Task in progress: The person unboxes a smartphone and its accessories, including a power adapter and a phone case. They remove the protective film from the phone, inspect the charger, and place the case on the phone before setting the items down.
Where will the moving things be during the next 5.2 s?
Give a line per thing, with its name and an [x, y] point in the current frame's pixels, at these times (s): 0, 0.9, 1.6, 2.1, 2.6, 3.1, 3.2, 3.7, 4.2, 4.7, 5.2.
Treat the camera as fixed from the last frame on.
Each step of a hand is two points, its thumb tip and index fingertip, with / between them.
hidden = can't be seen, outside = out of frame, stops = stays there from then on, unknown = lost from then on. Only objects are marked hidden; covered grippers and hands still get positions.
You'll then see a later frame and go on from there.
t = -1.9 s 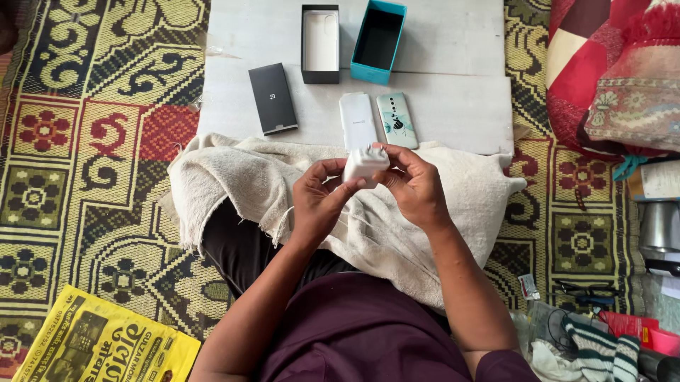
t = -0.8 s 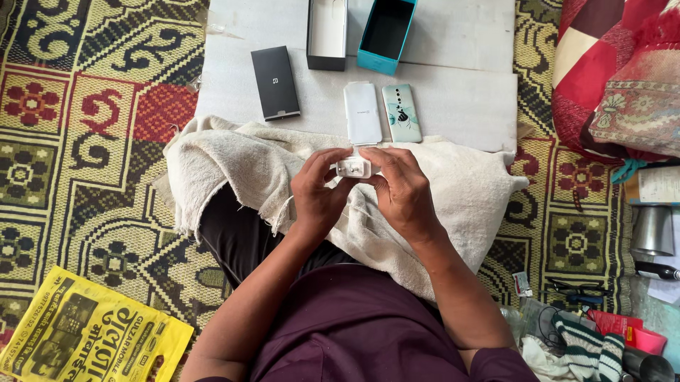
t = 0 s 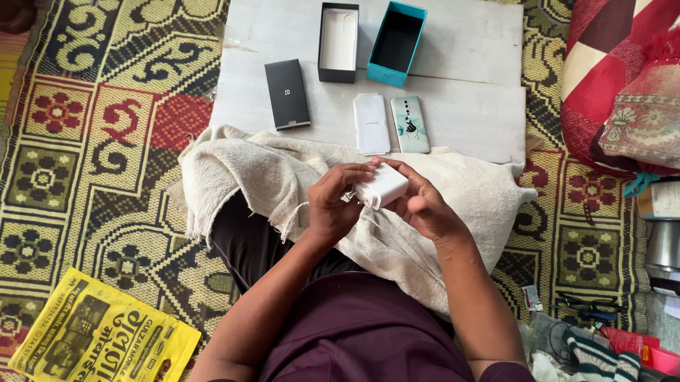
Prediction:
white power adapter: [381, 186] [402, 193] [397, 186] [398, 178] [402, 180] [393, 180] [396, 182] [397, 181] [390, 181] [391, 190] [394, 185]
left hand: [372, 191]/[371, 178] [407, 217]/[390, 170] [389, 209]/[387, 186] [397, 218]/[385, 152] [393, 211]/[395, 151] [394, 212]/[383, 147] [395, 217]/[379, 144] [390, 214]/[383, 156] [384, 204]/[380, 153] [378, 196]/[381, 173] [382, 207]/[374, 181]
right hand: [416, 201]/[378, 158] [433, 178]/[383, 175] [427, 183]/[390, 169] [420, 163]/[386, 153] [408, 175]/[384, 173] [423, 171]/[385, 168] [427, 171]/[385, 167] [429, 169]/[387, 166] [394, 193]/[395, 168] [390, 193]/[394, 174] [403, 189]/[401, 187]

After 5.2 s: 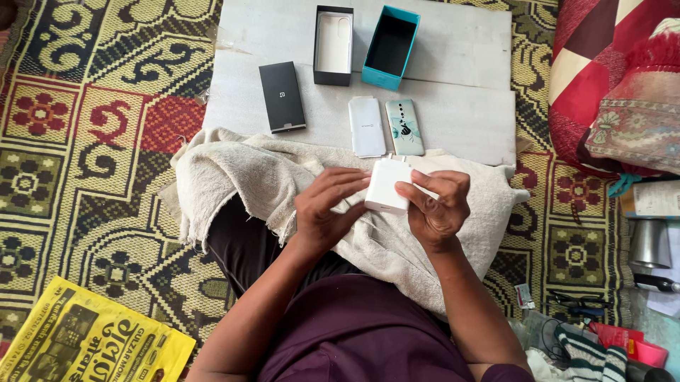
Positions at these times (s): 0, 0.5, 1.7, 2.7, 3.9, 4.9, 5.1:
white power adapter: [389, 185] [393, 187] [390, 174] [398, 151] [349, 121] [333, 118] [333, 119]
left hand: [376, 206]/[369, 181] [376, 211]/[373, 175] [371, 193]/[371, 166] [351, 164]/[352, 144] [301, 147]/[287, 133] [286, 134]/[271, 126] [278, 126]/[265, 121]
right hand: [397, 188]/[396, 186] [401, 188]/[399, 190] [395, 184]/[395, 161] [399, 171]/[383, 157] [360, 126]/[355, 120] [339, 120]/[349, 125] [338, 121]/[347, 125]

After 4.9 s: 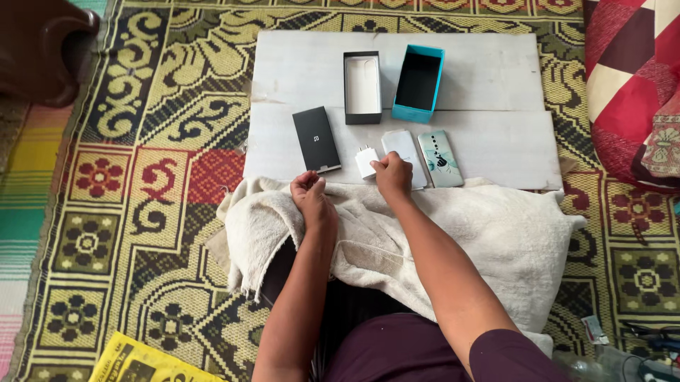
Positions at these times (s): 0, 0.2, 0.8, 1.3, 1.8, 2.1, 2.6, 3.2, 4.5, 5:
flat black cardboard sleeve with logo: [317, 139] [317, 139] [318, 139] [318, 134] [427, 167] [419, 176] [368, 215] [349, 192] [356, 193] [331, 190]
left hand: [323, 181]/[308, 175] [316, 175]/[303, 173] [341, 158]/[295, 154] [348, 160]/[311, 155] [448, 217]/[401, 180] [436, 227]/[392, 187] [372, 228]/[393, 187] [356, 209]/[363, 158] [296, 184]/[366, 173] [294, 179]/[348, 162]
right hand: [373, 163]/[383, 167] [372, 165]/[381, 167] [432, 204]/[441, 205] [451, 209]/[454, 199] [448, 181]/[419, 181] [437, 188]/[412, 192] [392, 208]/[374, 222] [412, 212]/[381, 210] [394, 221]/[381, 210] [365, 233]/[357, 226]

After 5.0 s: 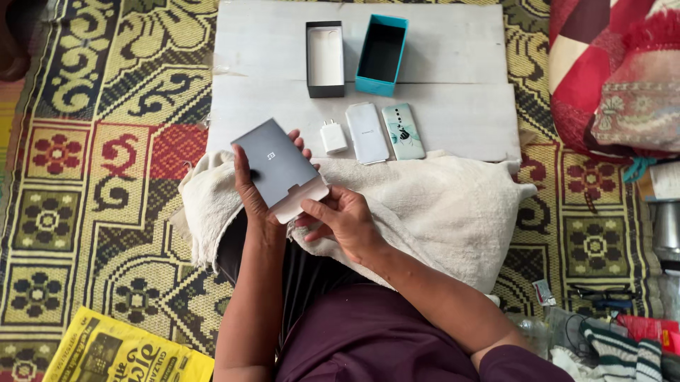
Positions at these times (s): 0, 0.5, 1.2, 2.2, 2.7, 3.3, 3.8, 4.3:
flat black cardboard sleeve with logo: [274, 161] [264, 167] [267, 146] [278, 143] [287, 140] [280, 129] [270, 125] [270, 125]
smartphone in pale green patterned case: [403, 132] [403, 132] [398, 131] [417, 133] [418, 158] [417, 164] [371, 169] [352, 173]
left hand: [231, 149]/[293, 134] [225, 167]/[262, 136] [265, 136]/[272, 137] [278, 147]/[251, 150] [294, 145]/[261, 150] [290, 139]/[265, 147] [325, 163]/[337, 146] [322, 161]/[337, 149]
right hand: [306, 203]/[301, 198] [298, 201]/[297, 203] [395, 156]/[406, 131] [436, 159]/[410, 144] [464, 198]/[397, 167] [463, 206]/[397, 174] [415, 193]/[359, 182] [399, 189]/[343, 183]

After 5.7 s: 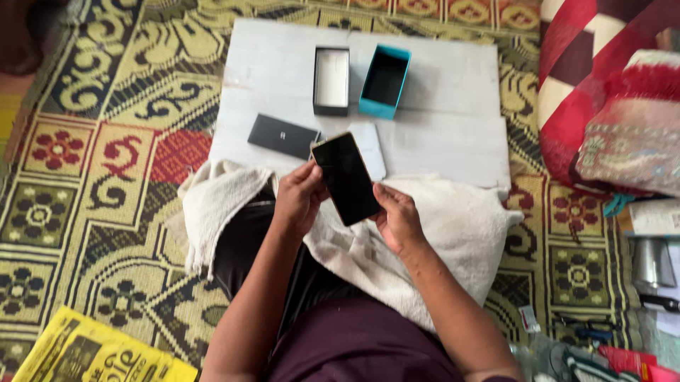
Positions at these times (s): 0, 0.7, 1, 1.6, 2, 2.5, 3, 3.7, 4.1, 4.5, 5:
left hand: [317, 170]/[328, 159] [309, 173]/[320, 164] [310, 173]/[320, 165] [315, 171]/[323, 159] [300, 164]/[317, 156] [300, 166]/[317, 161] [300, 166]/[318, 161] [303, 166]/[320, 162] [327, 175]/[345, 166] [344, 187]/[353, 162] [347, 191]/[359, 169]
right hand: [379, 188]/[364, 186] [385, 199]/[362, 180] [348, 224]/[365, 174] [333, 212]/[365, 162] [332, 216]/[364, 166] [334, 218]/[363, 168] [337, 218]/[365, 168] [329, 213]/[367, 165] [339, 210]/[375, 164] [346, 214]/[364, 170] [344, 221]/[360, 180]

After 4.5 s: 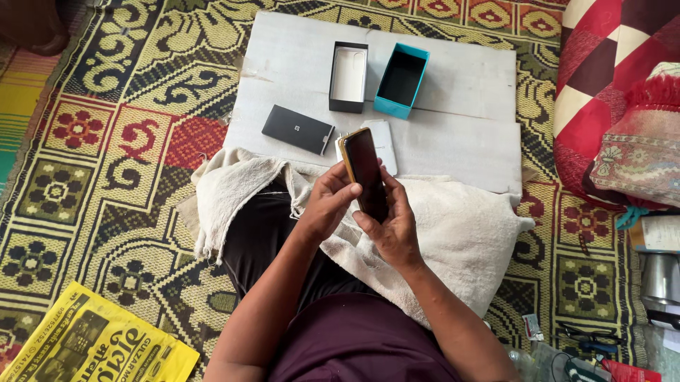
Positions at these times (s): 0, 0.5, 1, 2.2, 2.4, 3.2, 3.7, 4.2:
smartphone in pale green patterned case: [364, 173] [364, 176] [366, 177] [376, 185] [372, 185] [369, 186] [363, 195] [364, 196]
left hand: [358, 187]/[369, 163] [362, 191]/[374, 170] [366, 191]/[374, 175] [367, 196]/[373, 189] [364, 199]/[366, 193] [358, 205]/[345, 155] [367, 205]/[372, 166] [365, 195]/[375, 179]
right hand: [359, 214]/[380, 171] [356, 221]/[374, 181] [359, 221]/[377, 186] [396, 171]/[404, 147] [369, 165]/[392, 135] [373, 167]/[381, 138] [368, 172]/[371, 147] [370, 169]/[373, 147]

